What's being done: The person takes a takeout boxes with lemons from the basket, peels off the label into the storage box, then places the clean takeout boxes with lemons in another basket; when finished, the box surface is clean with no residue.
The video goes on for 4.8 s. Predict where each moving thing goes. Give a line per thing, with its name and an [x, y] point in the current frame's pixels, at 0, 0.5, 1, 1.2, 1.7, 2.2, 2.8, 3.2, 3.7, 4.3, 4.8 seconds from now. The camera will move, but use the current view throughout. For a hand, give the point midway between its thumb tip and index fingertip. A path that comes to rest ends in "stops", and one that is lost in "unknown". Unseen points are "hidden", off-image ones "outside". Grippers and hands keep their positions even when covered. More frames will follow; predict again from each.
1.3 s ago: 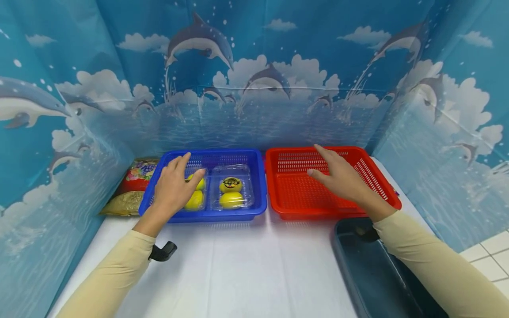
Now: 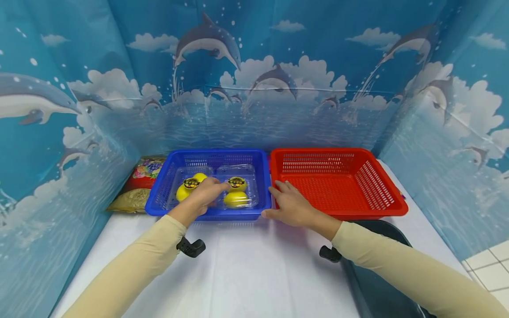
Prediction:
clear box with two lemons: [236, 187] [239, 186] [241, 186] [241, 185] [241, 185] [241, 176] [238, 169] [241, 176] [256, 203] [275, 264] [273, 254]
black and yellow label: [236, 183] [239, 181] [241, 181] [242, 180] [241, 180] [239, 169] [236, 161] [239, 167] [255, 197] [275, 256] [272, 247]
left hand: [232, 184] [230, 186] [232, 186] [234, 185] [233, 185] [231, 177] [226, 170] [227, 178] [240, 207] [259, 263] [260, 258]
right hand: [273, 200] [273, 199] [273, 199] [273, 200] [273, 200] [273, 200] [273, 198] [284, 188] [313, 189] [321, 189] [320, 191]

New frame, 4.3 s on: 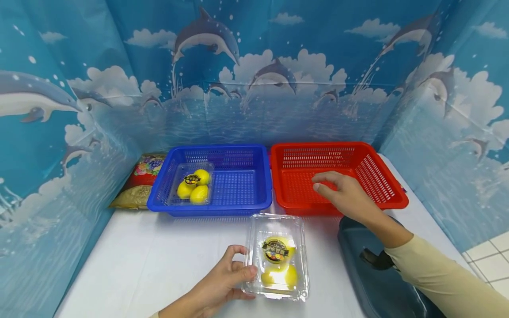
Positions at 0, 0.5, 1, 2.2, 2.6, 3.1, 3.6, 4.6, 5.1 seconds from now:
clear box with two lemons: [276, 258] [274, 248] stops
left hand: [260, 257] [261, 252] [263, 251] [263, 246] unknown
right hand: [321, 183] [320, 185] [319, 188] [282, 235] [276, 238] [276, 240] [278, 239] stops

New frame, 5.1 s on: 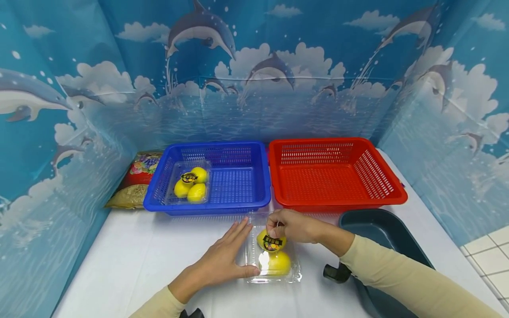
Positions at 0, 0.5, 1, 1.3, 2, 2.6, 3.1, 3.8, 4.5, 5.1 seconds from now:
black and yellow label: [273, 242] [273, 242] [273, 241] [273, 241] [273, 240] [273, 233] [294, 224] [360, 227] [356, 238] [354, 237]
right hand: [279, 235] [279, 234] [279, 233] [279, 233] [279, 232] [278, 228] [299, 220] [366, 220] [364, 234] [361, 237]

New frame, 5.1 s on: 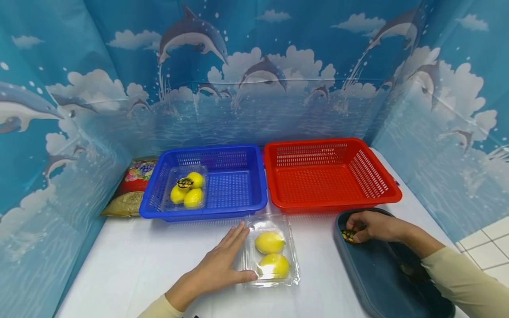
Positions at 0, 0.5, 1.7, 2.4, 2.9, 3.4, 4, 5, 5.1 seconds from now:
clear box with two lemons: [270, 250] [270, 250] [270, 250] [270, 250] [270, 250] [270, 251] [272, 253] [275, 261] [278, 258]
left hand: [261, 250] [260, 250] [260, 250] [261, 250] [260, 249] [229, 220] [222, 219] stops
right hand: [358, 235] [356, 236] [360, 217] [314, 226] [298, 238] [289, 246] [288, 247] [294, 241] [297, 236]

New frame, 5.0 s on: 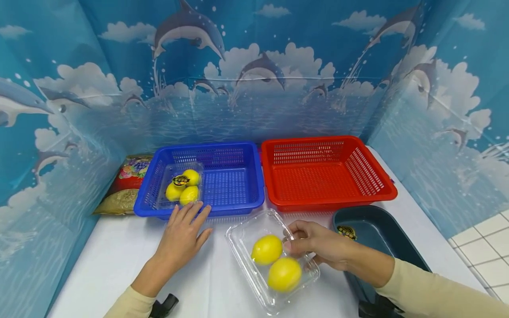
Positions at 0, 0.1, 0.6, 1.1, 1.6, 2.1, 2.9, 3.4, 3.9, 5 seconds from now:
clear box with two lemons: [273, 260] [276, 256] [302, 211] [327, 171] [342, 157] [340, 163] [336, 175] stops
left hand: [218, 218] [219, 218] [239, 207] [288, 202] [288, 203] [288, 203] [288, 204] [288, 203] [288, 203] [272, 199]
right hand: [291, 239] [295, 234] [324, 195] [348, 162] [359, 151] [359, 157] [353, 170] [357, 169] unknown

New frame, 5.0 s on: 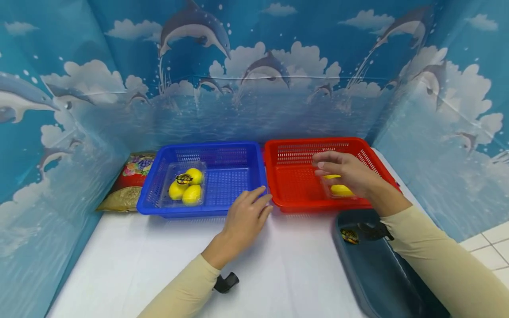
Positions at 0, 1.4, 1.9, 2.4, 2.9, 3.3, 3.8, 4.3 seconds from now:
clear box with three lemons: [185, 184] [185, 184] [192, 181] [194, 182] [195, 181] [193, 168] [188, 171] [206, 191]
left hand: [275, 200] [186, 178] [187, 184] [189, 183] [190, 180] [185, 167] [178, 170] [197, 192]
right hand: [323, 162] [271, 201] stops

